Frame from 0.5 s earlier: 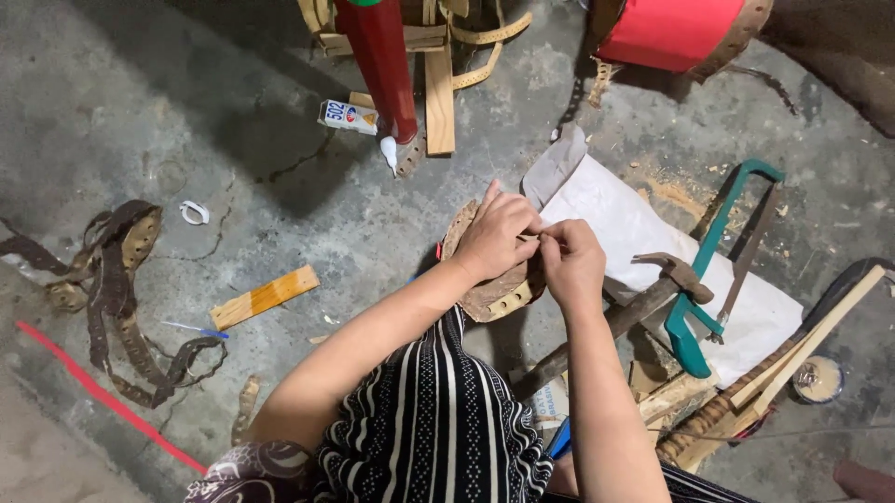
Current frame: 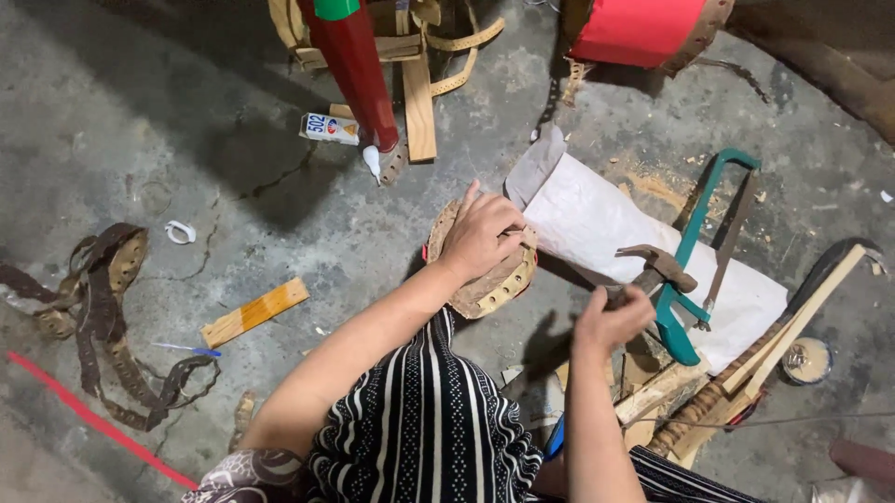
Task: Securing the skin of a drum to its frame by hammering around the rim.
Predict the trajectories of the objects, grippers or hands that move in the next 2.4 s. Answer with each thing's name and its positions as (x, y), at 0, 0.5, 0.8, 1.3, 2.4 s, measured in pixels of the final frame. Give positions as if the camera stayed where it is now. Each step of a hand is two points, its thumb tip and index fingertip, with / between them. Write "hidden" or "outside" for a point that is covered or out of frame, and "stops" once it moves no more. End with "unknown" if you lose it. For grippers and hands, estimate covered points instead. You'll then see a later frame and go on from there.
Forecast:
claw hammer with wooden handle: (618, 307) (623, 299) (589, 314) (576, 321) (574, 335)
right hand: (598, 288)/(627, 284) (595, 304)/(627, 298) (566, 320)/(584, 286) (560, 340)/(581, 293) (558, 354)/(581, 314)

